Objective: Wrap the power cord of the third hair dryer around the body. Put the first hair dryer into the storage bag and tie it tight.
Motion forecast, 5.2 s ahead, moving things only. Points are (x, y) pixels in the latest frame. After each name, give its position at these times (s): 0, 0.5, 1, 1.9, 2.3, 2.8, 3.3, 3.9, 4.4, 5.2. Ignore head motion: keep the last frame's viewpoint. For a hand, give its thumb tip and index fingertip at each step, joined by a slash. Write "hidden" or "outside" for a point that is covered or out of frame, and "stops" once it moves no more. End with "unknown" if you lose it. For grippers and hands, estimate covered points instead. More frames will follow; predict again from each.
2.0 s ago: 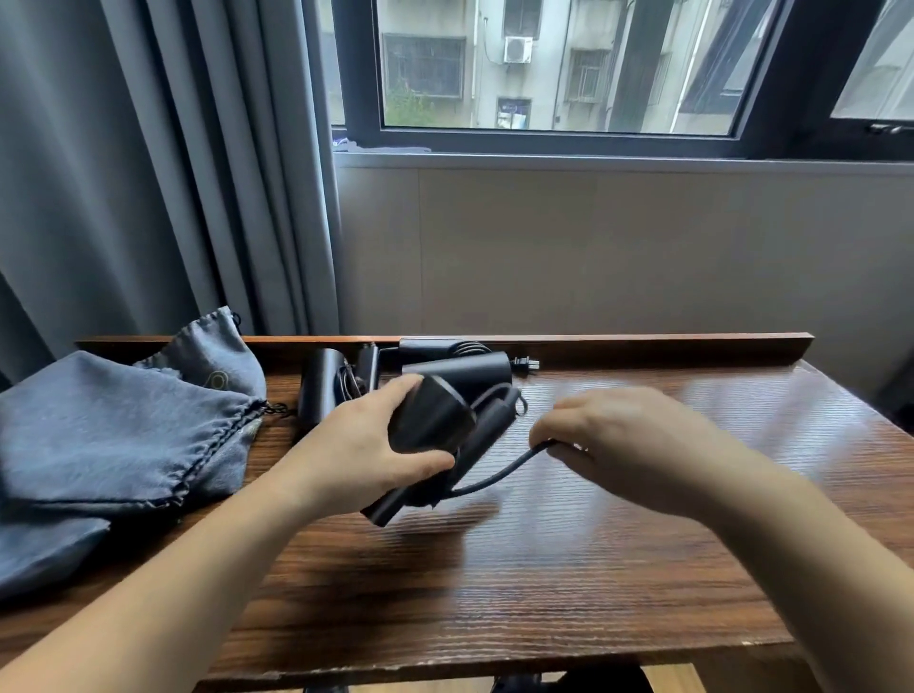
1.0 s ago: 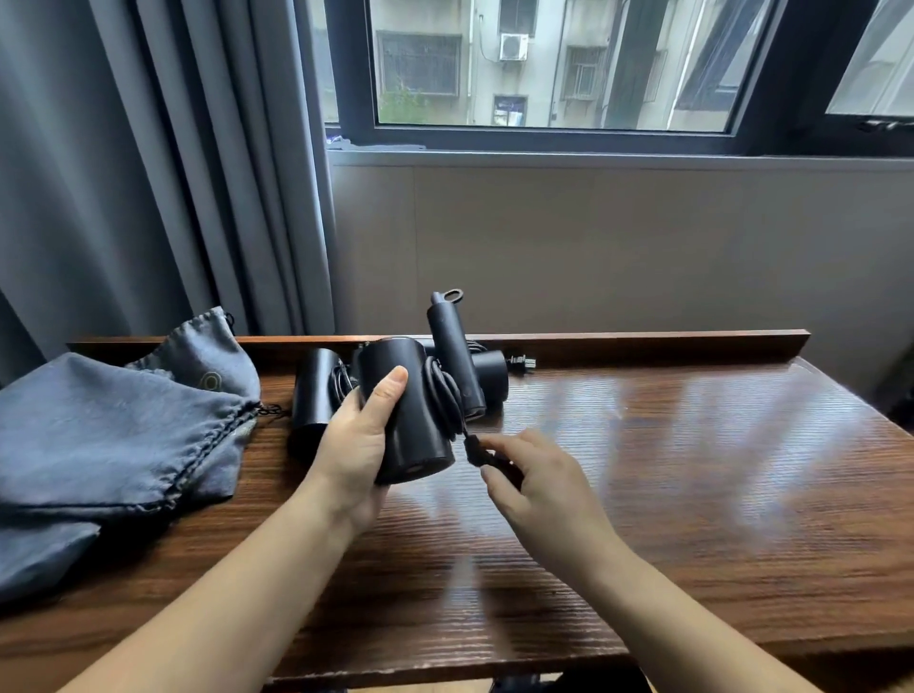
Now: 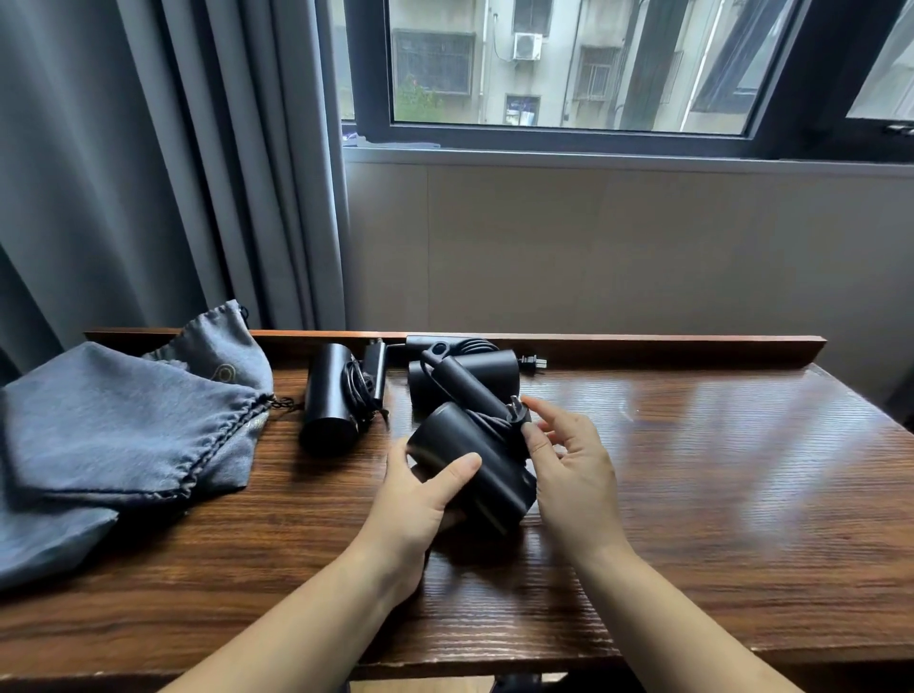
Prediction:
black hair dryer with cord: (473, 450) (464, 448) (474, 472) (474, 482) (530, 465) (570, 464) (572, 464) (569, 464) (570, 471) (545, 467)
gray drawstring storage bag: (129, 423) (129, 423) (129, 423) (189, 416) (395, 353) (413, 448) (374, 437) (345, 407) (435, 362) (419, 444)
left hand: (477, 462)/(446, 435) (462, 451)/(435, 457) (438, 488)/(425, 453) (163, 360)/(175, 367) (358, 235)/(372, 229) (451, 579)/(460, 509) (379, 478)/(367, 438) (433, 432)/(438, 429) (314, 322)/(309, 287) (377, 443)/(393, 400)
right hand: (525, 424)/(524, 397) (455, 514)/(512, 396) (482, 533)/(504, 416) (488, 553)/(490, 463) (536, 529)/(546, 451) (576, 527)/(595, 455) (574, 528)/(593, 454) (574, 531)/(593, 455) (572, 530)/(592, 455) (548, 525)/(568, 450)

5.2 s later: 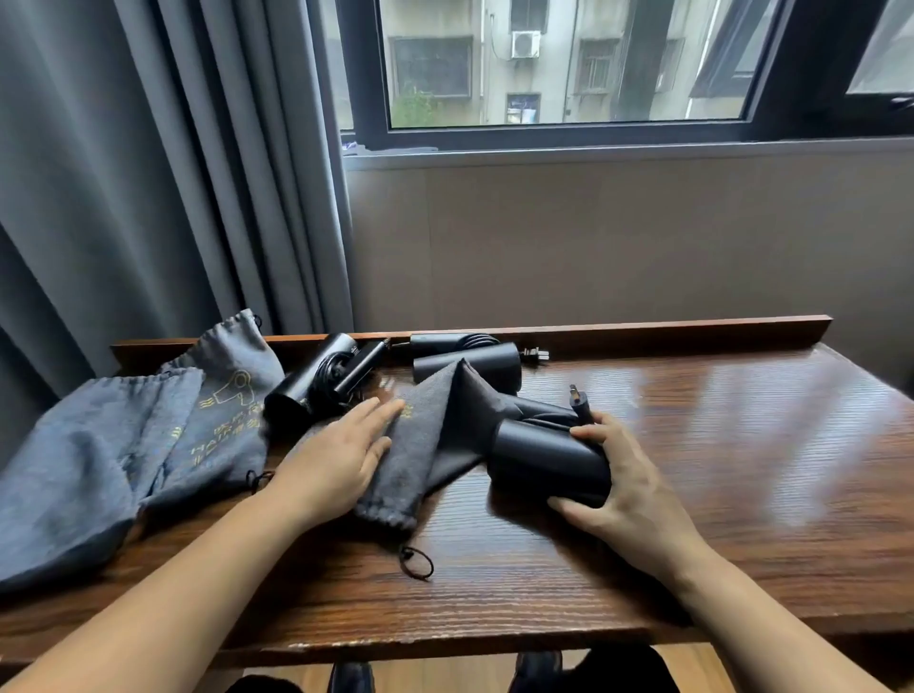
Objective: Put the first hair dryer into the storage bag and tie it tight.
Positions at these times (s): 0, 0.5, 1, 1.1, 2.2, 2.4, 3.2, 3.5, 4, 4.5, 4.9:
black hair dryer with cord: (547, 453) (549, 458) (547, 455) (547, 456) (511, 453) (499, 425) (470, 443) (467, 455) (505, 469) hidden hidden
gray drawstring storage bag: (426, 436) (398, 486) (401, 367) (404, 372) (420, 366) (406, 348) (378, 364) (375, 364) (440, 403) (425, 410) (430, 419)
left hand: (385, 437)/(399, 396) (393, 442)/(380, 439) (395, 389)/(357, 348) (401, 435)/(357, 345) (399, 376)/(391, 385) (420, 378)/(415, 379) (436, 347)/(434, 358) (463, 367)/(462, 372) (461, 482)/(471, 431) (462, 491)/(473, 469) (468, 526)/(434, 509)
right hand: (552, 508)/(569, 435) (554, 513)/(570, 438) (555, 512)/(573, 439) (556, 512)/(573, 439) (523, 516)/(528, 426) (504, 484)/(527, 406) (476, 508)/(481, 433) (488, 501)/(471, 445) (462, 489)/(499, 457) (460, 505)/(476, 440) (520, 457)/(507, 406)

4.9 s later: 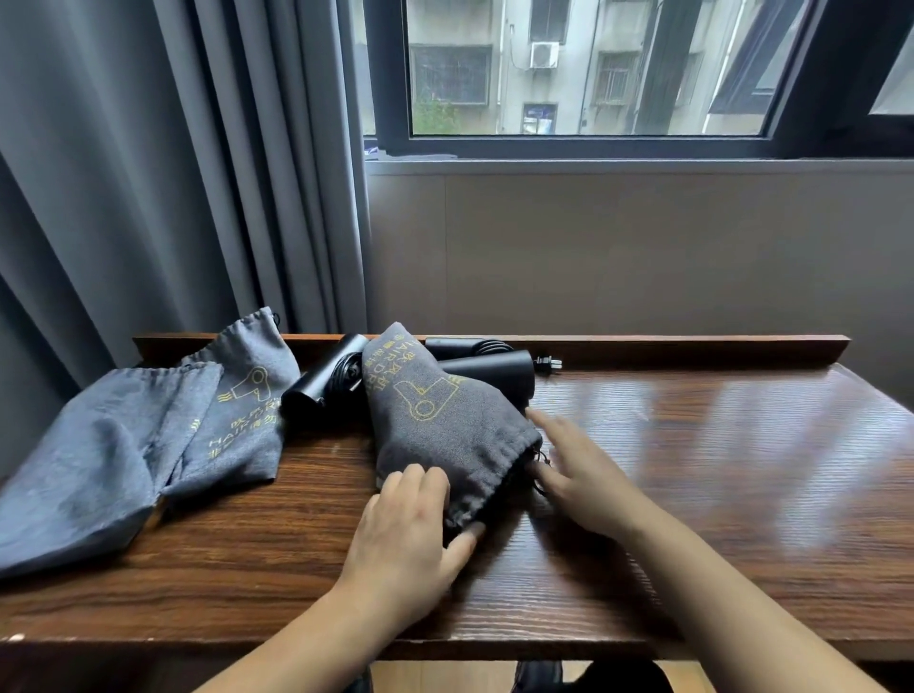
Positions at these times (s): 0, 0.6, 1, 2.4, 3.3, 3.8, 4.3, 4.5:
gray drawstring storage bag: (443, 421) (433, 396) (452, 361) (461, 496) (445, 456) (438, 473) stops
left hand: (478, 529)/(445, 511) (332, 319)/(371, 303) (338, 223)/(366, 207) (378, 479)/(367, 494) (435, 536)/(437, 479) (388, 557)/(395, 542) (343, 575)/(311, 599) (362, 601)/(339, 590)
right hand: (531, 463)/(519, 413) (549, 324)/(541, 353) (550, 227)/(529, 245) (585, 475)/(558, 458) (474, 542)/(458, 468) (522, 544)/(535, 553) (555, 549)/(584, 590) (532, 595)/(545, 568)

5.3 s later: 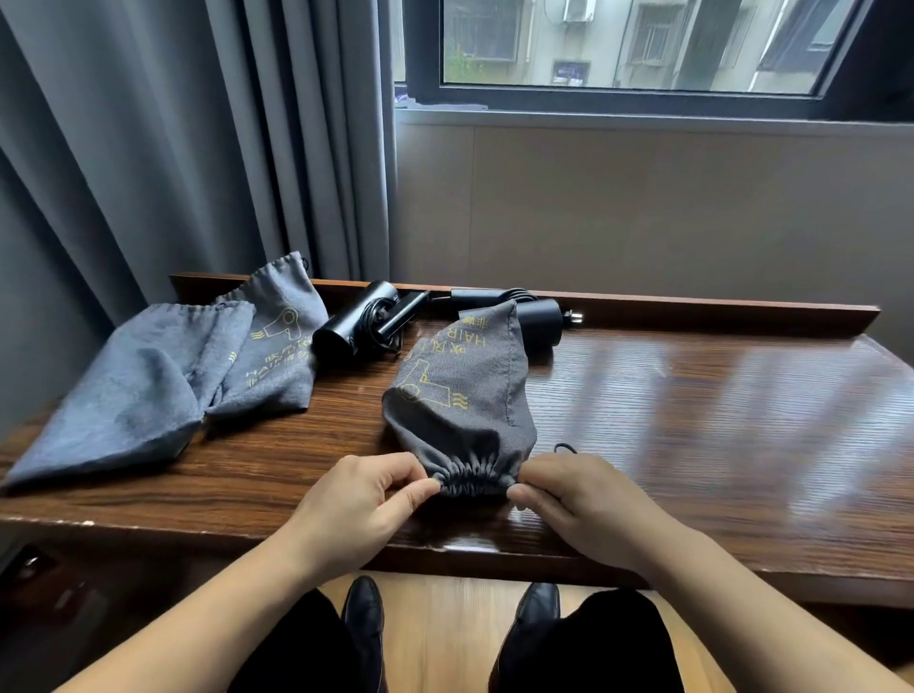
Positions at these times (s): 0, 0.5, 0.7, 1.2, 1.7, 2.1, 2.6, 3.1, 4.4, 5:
gray drawstring storage bag: (464, 406) (463, 403) (463, 403) (461, 385) (461, 377) (461, 379) (458, 379) (458, 381) (461, 387) (459, 391)
left hand: (436, 482)/(421, 493) (418, 469)/(412, 469) (425, 487)/(413, 493) (495, 480)/(507, 494) (495, 441)/(507, 456) (495, 448)/(479, 488) (493, 465)/(493, 486) (478, 469)/(478, 472) (457, 451)/(465, 458) (434, 443)/(443, 448)
right hand: (507, 485)/(540, 497) (530, 466)/(546, 484) (522, 464)/(535, 486) (495, 459)/(510, 498) (491, 484)/(522, 457) (507, 484)/(512, 456) (516, 434)/(487, 431) (492, 493)/(478, 494) (475, 519)/(517, 484) (527, 483)/(522, 477)

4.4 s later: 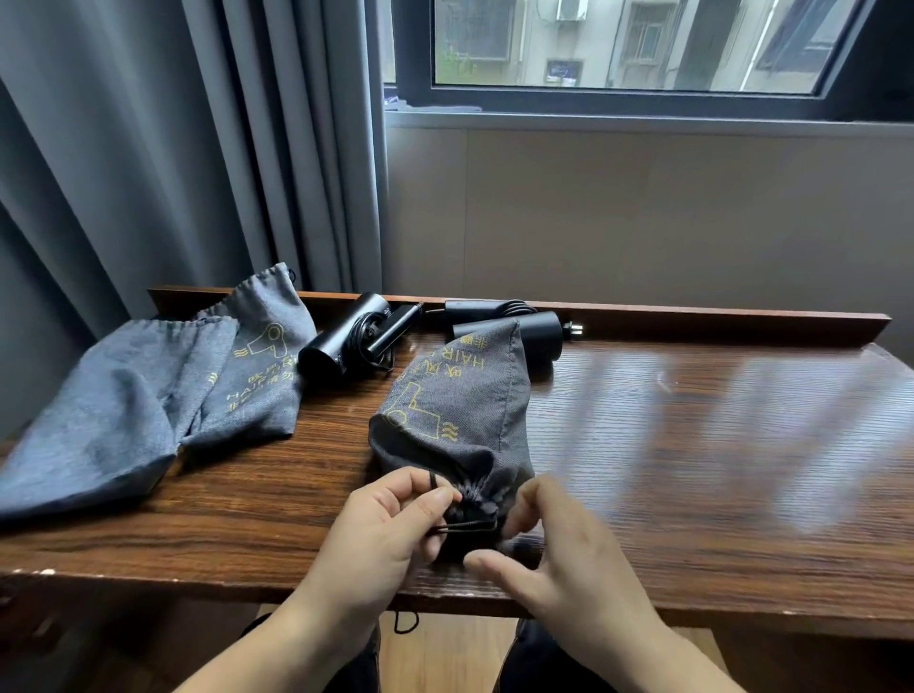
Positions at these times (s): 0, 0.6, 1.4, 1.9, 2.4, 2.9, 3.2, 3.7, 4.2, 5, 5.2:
left hand: (453, 492)/(461, 503) (427, 480)/(437, 488) (459, 538)/(460, 557) (453, 496)/(447, 525) (442, 485)/(452, 508) (429, 474)/(433, 493) (427, 478)/(403, 527) (433, 501)/(413, 525) (432, 497)/(414, 514) (433, 513)/(423, 534) (431, 510)/(421, 531)
right hand: (472, 571)/(519, 526) (530, 529)/(525, 523) (479, 487)/(457, 488) (455, 564)/(438, 511) (494, 508)/(476, 495) (549, 476)/(524, 482) (585, 460)/(601, 453) (515, 528)/(537, 518) (558, 526)/(569, 518) (544, 515)/(556, 522) (526, 542)/(539, 532)

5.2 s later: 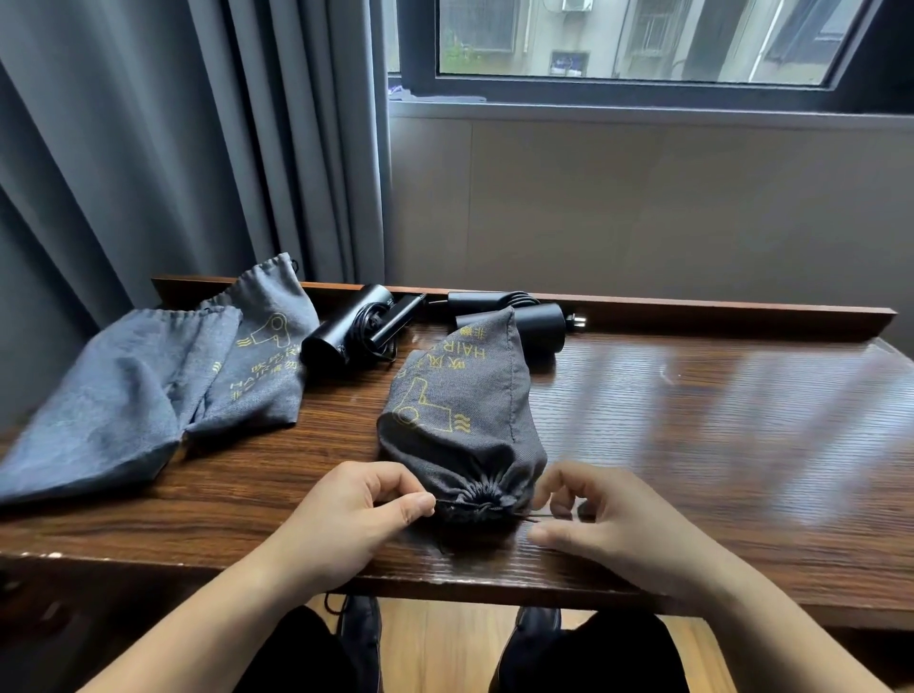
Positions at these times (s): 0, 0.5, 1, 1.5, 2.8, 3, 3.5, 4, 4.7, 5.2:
left hand: (434, 498)/(424, 518) (428, 504)/(411, 523) (468, 507)/(445, 519) (456, 490)/(446, 517) (483, 531)/(476, 550) (501, 530)/(506, 545) (487, 506)/(496, 508) (478, 506)/(490, 515) (466, 507)/(482, 508) (489, 523)/(488, 520)
right hand: (528, 530)/(541, 520) (597, 495)/(622, 493) (497, 524)/(520, 534) (511, 495)/(546, 516) (529, 500)/(526, 543) (498, 550)/(496, 578) (508, 532)/(537, 519) (514, 523)/(508, 515) (491, 511)/(492, 505) (489, 516)/(491, 504)

